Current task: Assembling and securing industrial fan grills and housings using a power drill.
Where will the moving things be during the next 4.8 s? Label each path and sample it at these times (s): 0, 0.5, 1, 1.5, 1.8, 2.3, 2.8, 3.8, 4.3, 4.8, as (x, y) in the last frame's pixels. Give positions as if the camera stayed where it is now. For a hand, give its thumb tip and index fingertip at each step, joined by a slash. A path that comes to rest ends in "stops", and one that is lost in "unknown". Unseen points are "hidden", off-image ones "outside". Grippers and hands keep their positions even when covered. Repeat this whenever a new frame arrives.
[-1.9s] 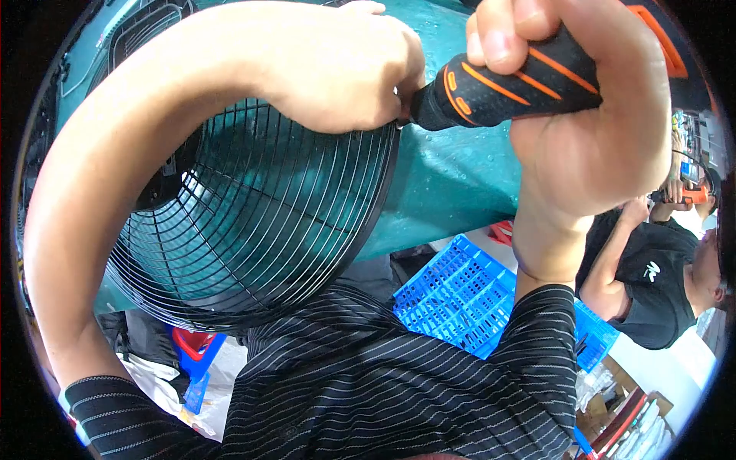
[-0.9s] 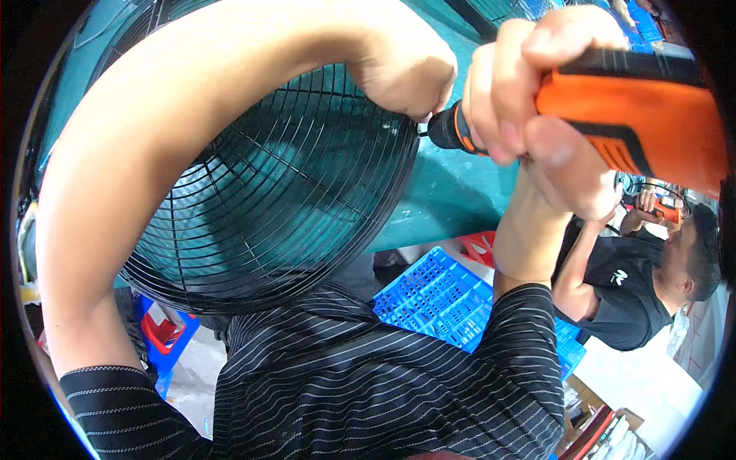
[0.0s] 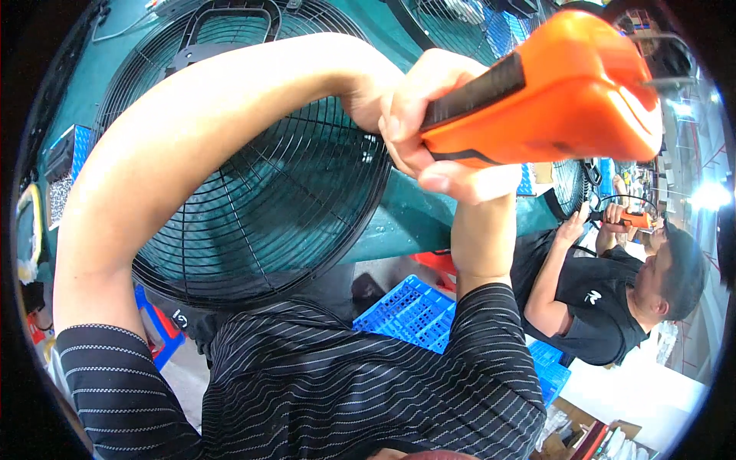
orange and black power drill: (506, 109) (521, 107) (586, 197) (531, 182) (517, 148) (547, 166) (527, 243) (477, 378) (470, 355) (419, 305)
black wire fan grill with motor housing: (241, 155) (246, 149) (243, 148) (238, 146) (238, 146) (238, 146) (238, 146) (238, 146) (238, 146) (244, 177)
small silver screw: hidden hidden hidden hidden hidden hidden hidden (263, 321) (299, 348) (302, 280)
right hand: (408, 203)/(399, 122) (453, 169)/(429, 94) (575, 209)/(592, 132) (507, 166)/(531, 146) (505, 162)/(537, 132) (505, 194)/(526, 161) (544, 247)/(549, 199) (488, 390)/(512, 325) (521, 384)/(551, 303) (455, 362)/(477, 272)

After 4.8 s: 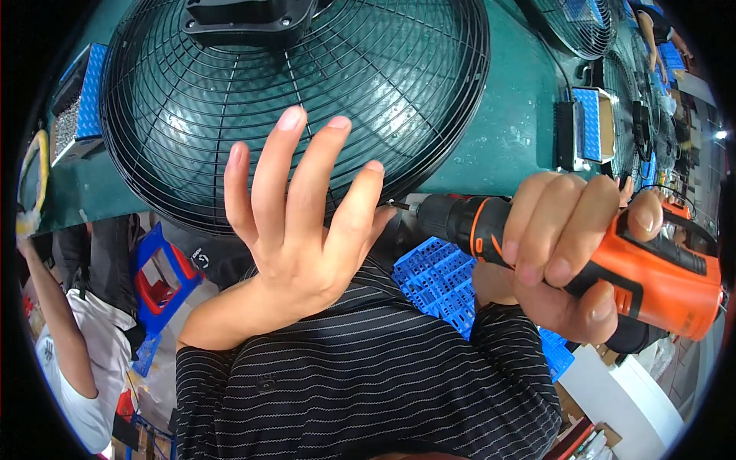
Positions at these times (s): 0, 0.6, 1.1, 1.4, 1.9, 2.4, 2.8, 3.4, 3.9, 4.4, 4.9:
orange and black power drill: (569, 253) (519, 203) (515, 273) (506, 289) (493, 314) (592, 250) (615, 218) (593, 219) (594, 177) (593, 346) (574, 363)
black wire fan grill with motor housing: (293, 86) (292, 103) (285, 107) (284, 111) (278, 114) (257, 102) outside stops
small silver screw: (391, 204) (355, 210) (347, 215) (342, 219) hidden hidden hidden hidden hidden hidden hidden
small silver screw: hidden hidden hidden hidden hidden hidden hidden hidden hidden (304, 255) (298, 231)
left hand: (388, 203)/(368, 165) (349, 223)/(322, 152) (339, 225)/(333, 156) (342, 225)/(338, 157) (345, 228)/(339, 161) (205, 234)/(167, 145) (265, 198)/(230, 97) (75, 121)/(74, 102) (75, 109)/(74, 105) (284, 253)/(290, 247) (279, 228)/(290, 235)
right hand: (591, 331)/(659, 217) (601, 284)/(565, 38) (541, 371)/(619, 224) (515, 368)/(613, 240) (477, 387)/(580, 334) (621, 312)/(671, 231) (624, 206)/(641, 161) (558, 176)/(605, 149) (565, 149)/(595, 119) (642, 387)/(701, 313) (621, 395)/(693, 329)

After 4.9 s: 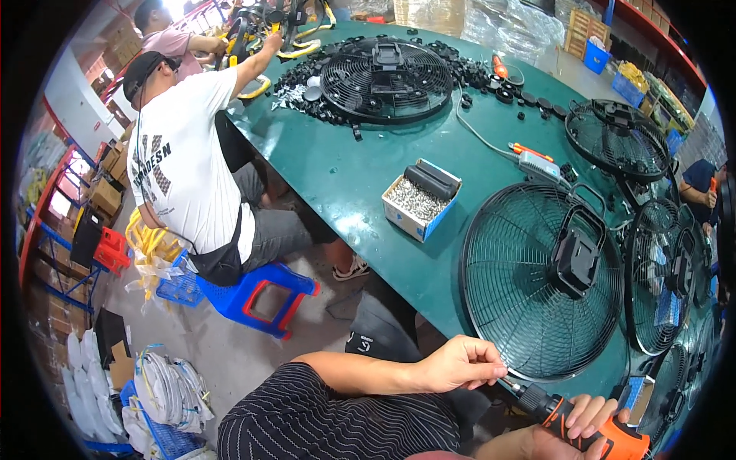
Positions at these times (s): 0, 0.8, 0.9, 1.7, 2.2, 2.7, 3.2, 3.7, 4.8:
orange and black power drill: (587, 428) (578, 416) (577, 414) (550, 415) (545, 411) (556, 378) (553, 358) (557, 356) (613, 428)
black wire fan grill with motor housing: (543, 279) (543, 279) (543, 279) (539, 319) (536, 314) (524, 309) (519, 302) (524, 299) (537, 296)
small silver screw: (504, 377) (508, 383) (516, 373) (519, 361) (518, 358) (519, 345) (511, 335) (514, 330) hidden
left hand: (499, 372)/(496, 377) (484, 400)/(492, 382) (492, 386)/(507, 357) (494, 365)/(519, 333) (501, 359)/(521, 318) (504, 358)/(528, 319) (487, 354)/(529, 323) (483, 352)/(530, 325) (503, 397)/(539, 356)
right hand: (603, 449)/(631, 413) (601, 434)/(622, 401) (595, 434)/(623, 403) (555, 436)/(585, 419) (541, 434)/(581, 416) (557, 401)/(594, 360) (546, 379)/(581, 341) (541, 387)/(572, 339) (616, 411)/(632, 405)

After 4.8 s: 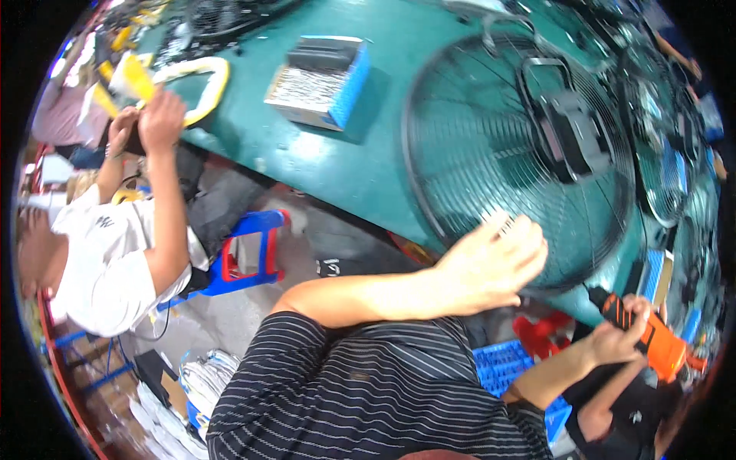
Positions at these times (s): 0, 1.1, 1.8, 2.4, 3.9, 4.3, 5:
orange and black power drill: (642, 331) (642, 321) (632, 372) (585, 372) (565, 337) (566, 332) (559, 317)
black wire fan grill with motor housing: (520, 161) (526, 172) (526, 172) (526, 172) (513, 191) (503, 189) (495, 189)
small silver screw: hidden hidden hidden (493, 314) (497, 262) (491, 262) (486, 257)
left hand: (508, 303)/(542, 248) (315, 84)/(321, 80) (285, 70)/(290, 62) (463, 314)/(469, 314) (472, 287)/(496, 250) (475, 281)/(490, 237) (472, 282)/(493, 239)
right hand: (644, 310)/(659, 303) (645, 296)/(657, 293) (644, 378)/(671, 348) (609, 410)/(644, 369) (553, 388)/(612, 338) (561, 383)/(613, 331) (550, 372)/(611, 306)

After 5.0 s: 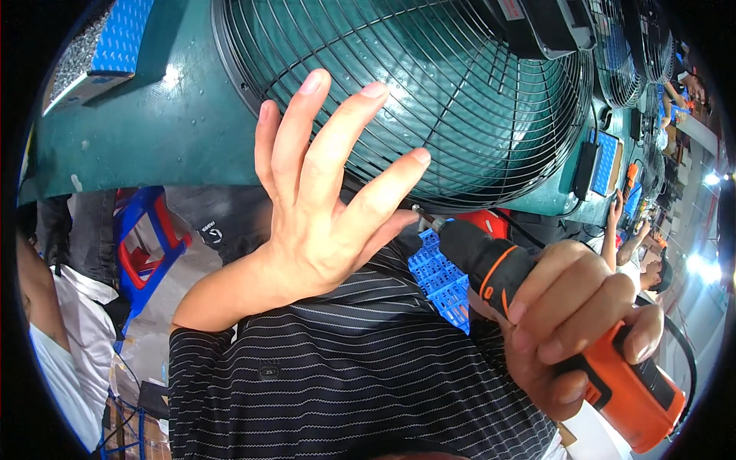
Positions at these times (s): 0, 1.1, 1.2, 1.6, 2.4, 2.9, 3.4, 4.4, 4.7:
orange and black power drill: (563, 322) (554, 325) (552, 323) (569, 320) (625, 303) (603, 346) (602, 343) (569, 333) (570, 344)
black wire fan grill with motor housing: (408, 75) (402, 71) (402, 73) (410, 57) (432, 39) (444, 14) (450, 4) (423, 50) (424, 49)
small silver screw: (415, 208) hidden hidden (393, 211) (398, 269) hidden hidden (416, 232) (417, 233)
left hand: (392, 210)/(416, 155) (398, 208)/(415, 159) (398, 209)/(415, 161) (323, 196)/(382, 127) (331, 158)/(400, 89) (356, 190)/(400, 114) (356, 180)/(401, 113) (319, 177)/(393, 96) (320, 176)/(397, 97)
right hand: (553, 406)/(648, 341) (544, 404)/(643, 345) (540, 402)/(641, 353) (539, 377)/(636, 354) (623, 362)/(673, 145) (632, 387)/(633, 284) (616, 375)/(608, 306) (597, 405)/(626, 342) (596, 420)/(619, 345)

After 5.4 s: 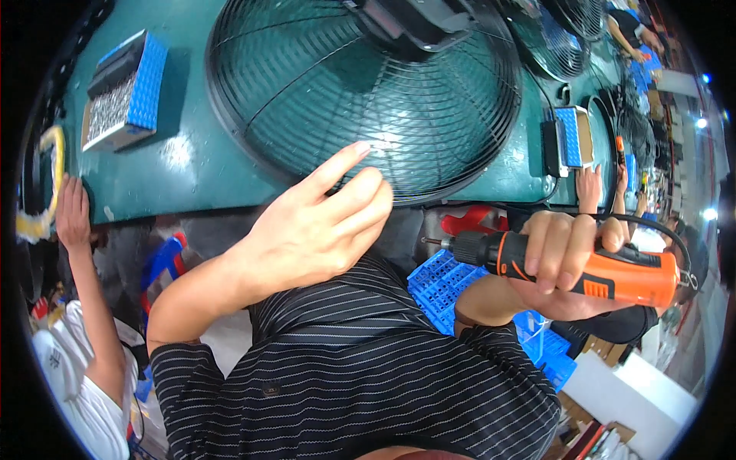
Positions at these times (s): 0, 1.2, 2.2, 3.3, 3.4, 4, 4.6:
orange and black power drill: (563, 264) (578, 236) (547, 208) (599, 251) (605, 259) (618, 337) (610, 349)
black wire fan grill with motor housing: (366, 80) (392, 59) stops
small silver screw: hidden hidden hidden (361, 207) (361, 207) (374, 245) (371, 254)
left hand: (358, 231)/(384, 212) (339, 208)/(370, 194) (570, 169)/(573, 168) (396, 202)/(402, 181) (384, 203)/(394, 183) (361, 243)/(376, 232) (362, 252)/(375, 244)
right hand: (639, 306)/(619, 236) (592, 275)/(580, 213) (553, 228)/(543, 185) (603, 267)/(603, 225) (609, 273)/(608, 228) (619, 353)/(634, 308) (607, 372)/(621, 327)

